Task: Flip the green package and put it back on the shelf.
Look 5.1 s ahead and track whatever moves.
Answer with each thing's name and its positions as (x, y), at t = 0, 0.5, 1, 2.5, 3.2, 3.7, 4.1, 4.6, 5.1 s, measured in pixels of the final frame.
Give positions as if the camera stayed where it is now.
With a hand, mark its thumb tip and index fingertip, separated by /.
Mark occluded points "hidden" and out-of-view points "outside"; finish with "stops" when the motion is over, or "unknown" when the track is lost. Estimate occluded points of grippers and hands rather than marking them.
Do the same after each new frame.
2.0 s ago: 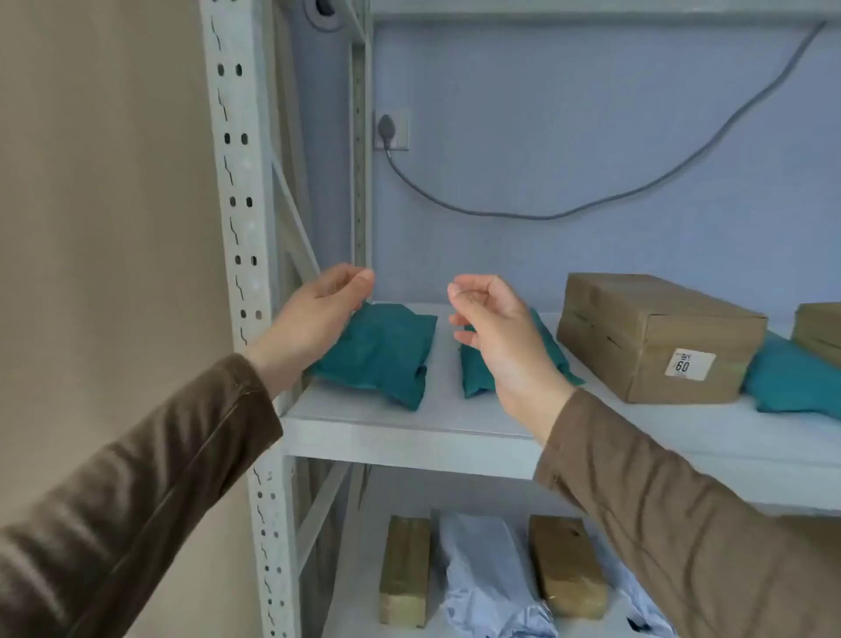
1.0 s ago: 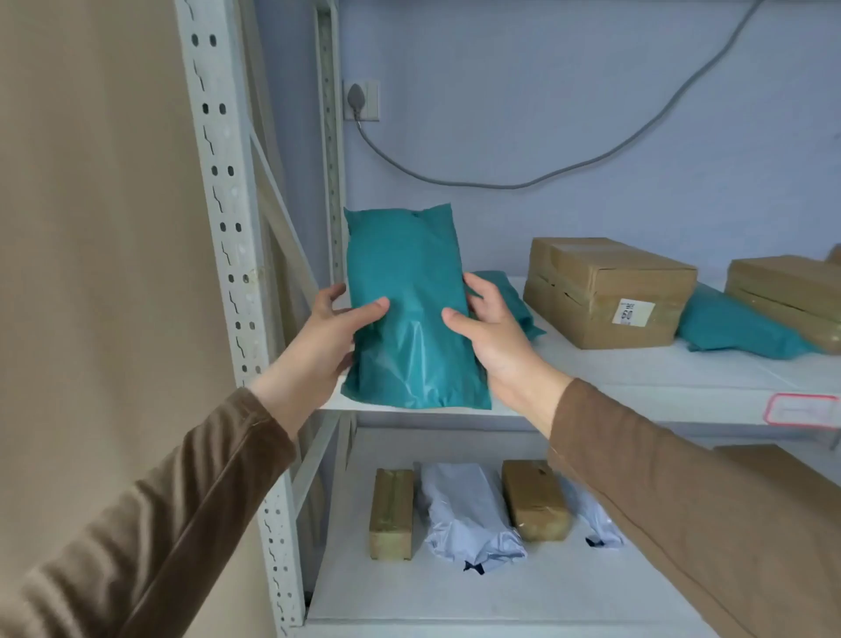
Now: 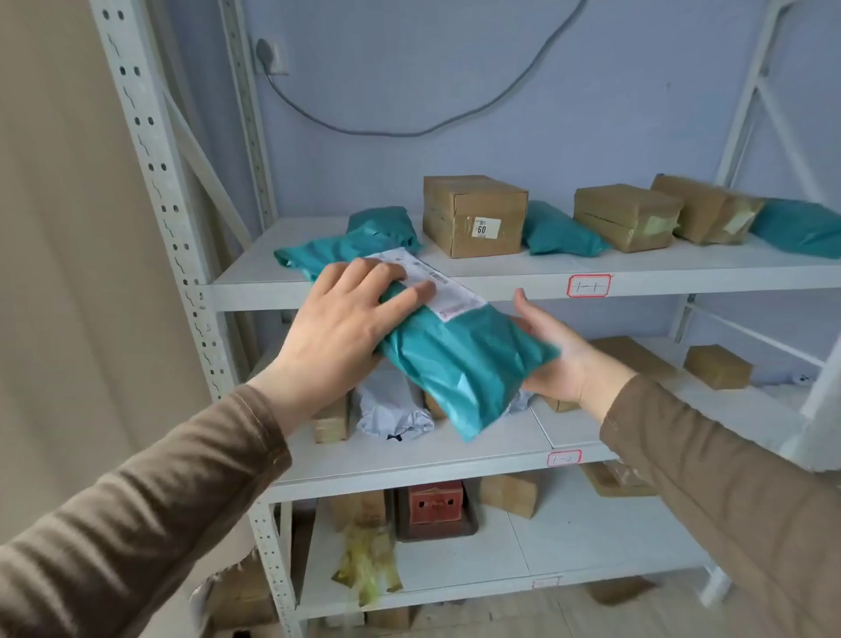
green plastic package: (427, 329) (430, 305) (362, 262) (289, 239) stops
green plastic package: (384, 225) hidden hidden (378, 233) (404, 253) (411, 286) (448, 330) (457, 290) (394, 230)
left hand: (390, 330)/(419, 276) (366, 356)/(366, 287) (356, 288)/(322, 267) (369, 229)/(361, 235) (380, 264)/(389, 268) (395, 311)/(387, 280) (412, 335)/(408, 309) (445, 320)/(412, 299) (384, 243)/(363, 237)
right hand: (512, 289)/(466, 321) (444, 346)/(452, 301) (375, 267)/(380, 260) (393, 232)/(402, 232) (441, 248)/(429, 227) (499, 259)/(514, 239) (482, 323)/(466, 311) (465, 303)/(471, 280) (414, 246)/(417, 239)

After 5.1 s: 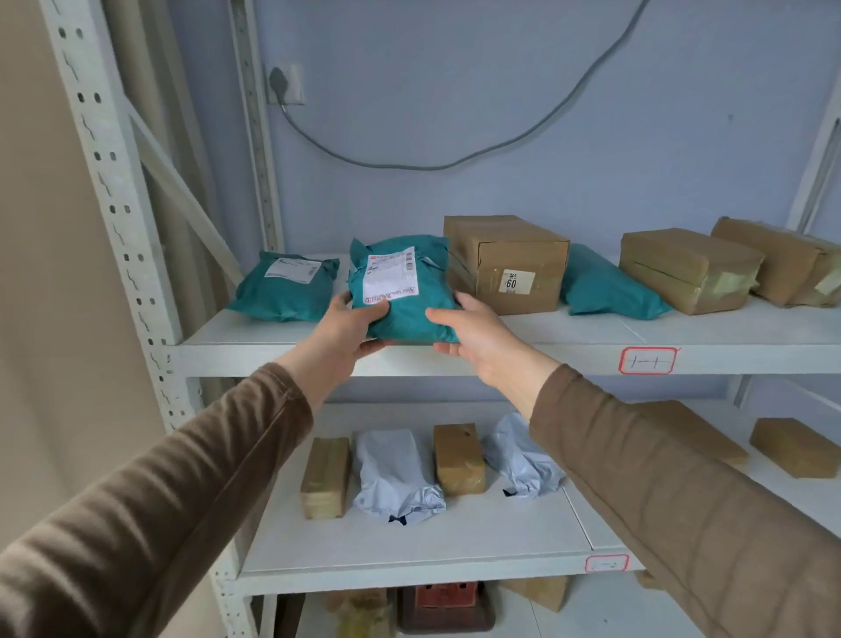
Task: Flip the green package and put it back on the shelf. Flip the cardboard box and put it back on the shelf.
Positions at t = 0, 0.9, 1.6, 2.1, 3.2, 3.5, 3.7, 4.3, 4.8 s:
green plastic package: (402, 289) (419, 281) stops
large cardboard box: (507, 263) (507, 263) (508, 264) (559, 249) (771, 482) (789, 510) outside (781, 471) (759, 445)
left hand: (388, 305)/(366, 292) (424, 240)/(389, 222) (489, 230)/(484, 245) (539, 235)/(535, 236) outside/(675, 412) outside/(793, 429) outside/(790, 482) (716, 547)/(699, 514) (767, 536)/(710, 460)
right hand: (426, 311)/(431, 300) (507, 266)/(498, 247) (537, 225)/(527, 241) (599, 245)/(585, 239) outside/(768, 461) outside/(785, 463) outside outside outside/(795, 453)

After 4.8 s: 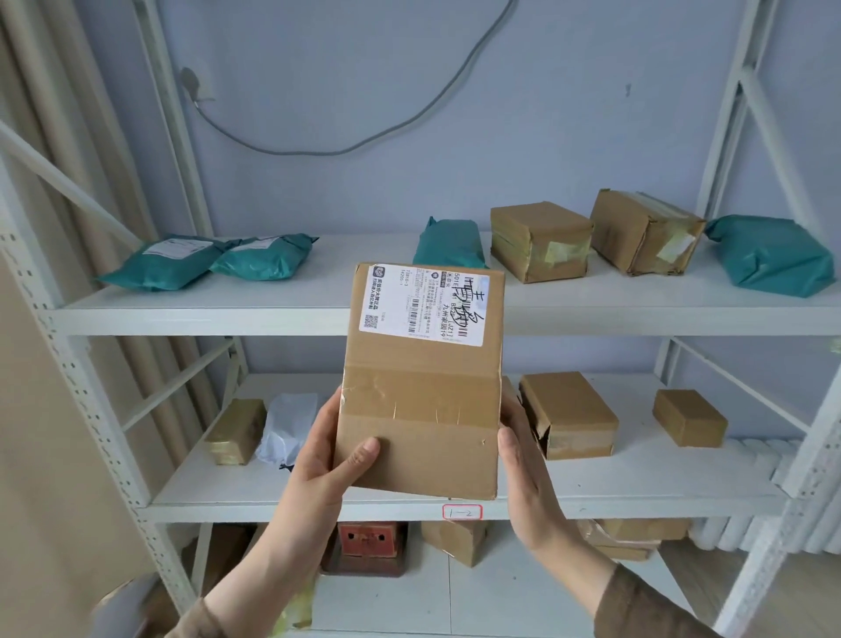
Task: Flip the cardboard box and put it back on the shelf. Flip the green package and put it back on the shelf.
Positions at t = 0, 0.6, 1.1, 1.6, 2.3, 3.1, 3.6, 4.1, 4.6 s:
large cardboard box: (423, 379) (376, 233) (349, 217) (368, 239) (361, 238) stops
long green plastic package: (451, 243) (451, 243) (451, 243) (451, 243) (457, 252) (498, 237) (489, 370) (619, 546) (558, 459)
left hand: (376, 443)/(366, 389) (337, 252)/(322, 242) (324, 191)/(325, 203) (345, 204)/(333, 225) (456, 231)/(435, 224) (463, 268)/(449, 269) (504, 420)/(507, 395) (514, 486)/(544, 435) (475, 466)/(485, 401)
right hand: (500, 422)/(483, 391) (438, 224)/(425, 249) (378, 195)/(380, 208) (399, 211)/(406, 228) (472, 240)/(475, 247) (559, 297)/(553, 245) (619, 432)/(595, 392) (701, 456)/(652, 512) (573, 498)/(569, 435)

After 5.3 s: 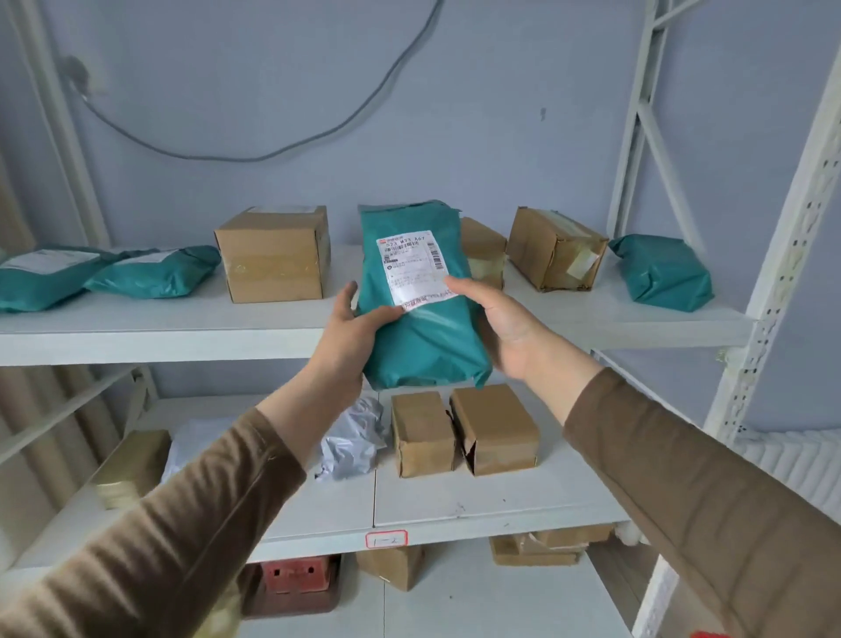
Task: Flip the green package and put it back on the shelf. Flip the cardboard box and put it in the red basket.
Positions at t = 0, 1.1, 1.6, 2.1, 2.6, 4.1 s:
long green plastic package: (420, 293) (391, 263) stops
cardboard box with handwritten label: (482, 250) (482, 250) (475, 253) (507, 221) (613, 284) (647, 396)
left hand: (401, 309)/(360, 282) (405, 218)/(385, 199) (465, 224)/(446, 235) (488, 219)/(475, 212) (577, 311)/(546, 290) (578, 426)/(586, 357)
right hand: (441, 283)/(435, 283) (468, 236)/(458, 218) (492, 218)/(489, 233) (516, 232)/(510, 228) (656, 342)/(631, 293) (742, 343)/(658, 360)

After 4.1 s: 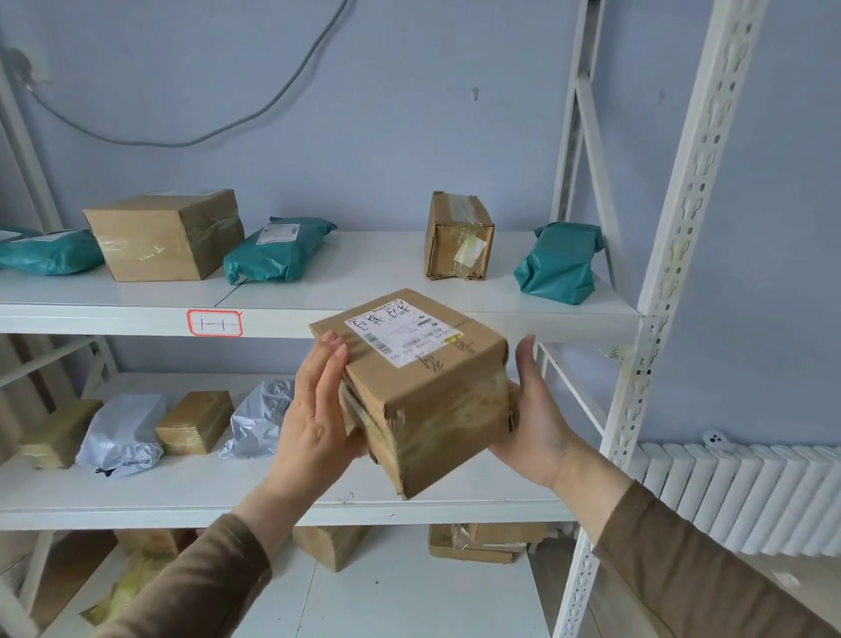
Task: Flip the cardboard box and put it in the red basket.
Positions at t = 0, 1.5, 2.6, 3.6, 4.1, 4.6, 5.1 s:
cardboard box with handwritten label: (414, 388) (488, 413) (656, 450) outside (833, 628) outside outside
left hand: (377, 417)/(338, 343) (433, 394)/(443, 401) (613, 467)/(609, 443) outside outside/(799, 634) outside outside
right hand: (529, 336)/(449, 352) (578, 316)/(528, 335) (687, 494)/(685, 470) outside outside outside outside

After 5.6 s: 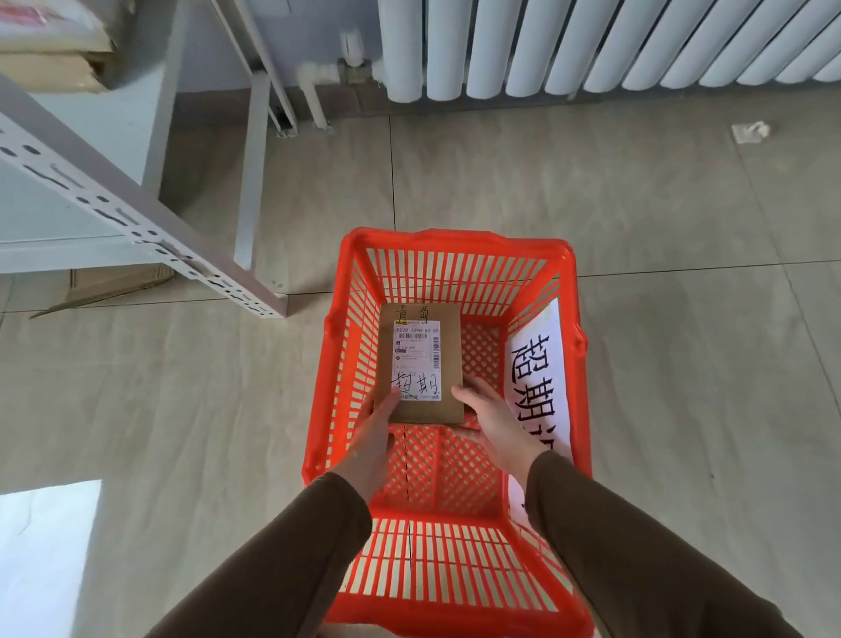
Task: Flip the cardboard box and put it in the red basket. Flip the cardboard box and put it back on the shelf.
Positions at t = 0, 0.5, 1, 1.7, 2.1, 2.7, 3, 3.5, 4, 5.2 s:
cardboard box with handwritten label: (419, 363) (422, 356) (420, 357) (401, 361) (401, 361) (401, 361) hidden hidden hidden hidden
left hand: (406, 393)/(395, 388) (413, 390)/(399, 385) (404, 394)/(407, 401) (195, 355)/(255, 402) unknown
right hand: (452, 389)/(450, 376) (457, 385)/(452, 368) (453, 398)/(453, 374) (528, 353)/(491, 350) unknown

